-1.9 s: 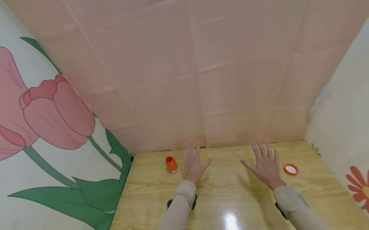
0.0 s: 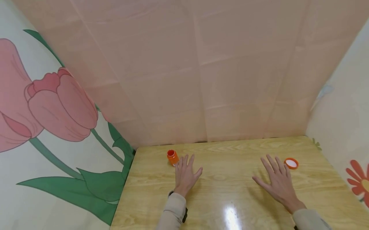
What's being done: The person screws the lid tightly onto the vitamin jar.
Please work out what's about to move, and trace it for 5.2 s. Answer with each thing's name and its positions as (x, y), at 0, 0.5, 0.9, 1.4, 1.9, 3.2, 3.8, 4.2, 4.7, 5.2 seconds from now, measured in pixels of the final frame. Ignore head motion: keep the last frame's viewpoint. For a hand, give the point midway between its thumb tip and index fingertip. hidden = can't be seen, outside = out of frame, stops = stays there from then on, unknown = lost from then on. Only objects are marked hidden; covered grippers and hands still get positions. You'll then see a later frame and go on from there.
silver-gray vitamin jar: (171, 194) (171, 194) (171, 194) (171, 194) (171, 194) (171, 194) (175, 191) (175, 192) (175, 191) (179, 191)
left hand: (205, 162) (203, 167) (200, 170) (196, 175) (190, 179) (186, 191) (185, 195) (184, 195) (185, 195) (189, 196)
right hand: (265, 168) (269, 175) (273, 179) (281, 184) (287, 190) (293, 199) (298, 199) (297, 202) stops

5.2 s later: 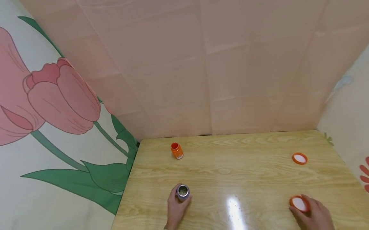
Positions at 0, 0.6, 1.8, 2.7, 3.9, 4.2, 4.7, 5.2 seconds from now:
silver-gray vitamin jar: (183, 193) (189, 196) (203, 202) (212, 203) (224, 208) (227, 210) (229, 212) (231, 211)
orange screw lid with white liner: (299, 204) (292, 205) (281, 206) (275, 207) (266, 209) (264, 209) (260, 209) (254, 208)
left hand: (193, 191) (199, 194) (213, 201) (222, 202) (234, 209) (237, 211) (239, 212) (240, 212)
right hand: (304, 201) (296, 203) (286, 207) (277, 208) (269, 210) (269, 210) (264, 211) (259, 210)

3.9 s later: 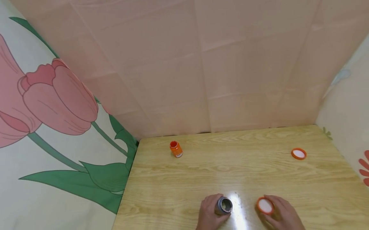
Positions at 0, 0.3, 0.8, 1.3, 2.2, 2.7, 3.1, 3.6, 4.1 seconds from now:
orange screw lid with white liner: (265, 206) (263, 206) (259, 205) (254, 205) (246, 206) (240, 207) stops
left hand: (234, 206) (236, 208) (239, 209) (240, 209) (241, 207) stops
right hand: (268, 206) (269, 206) (264, 207) (259, 206) (249, 207) (244, 207) (240, 207) stops

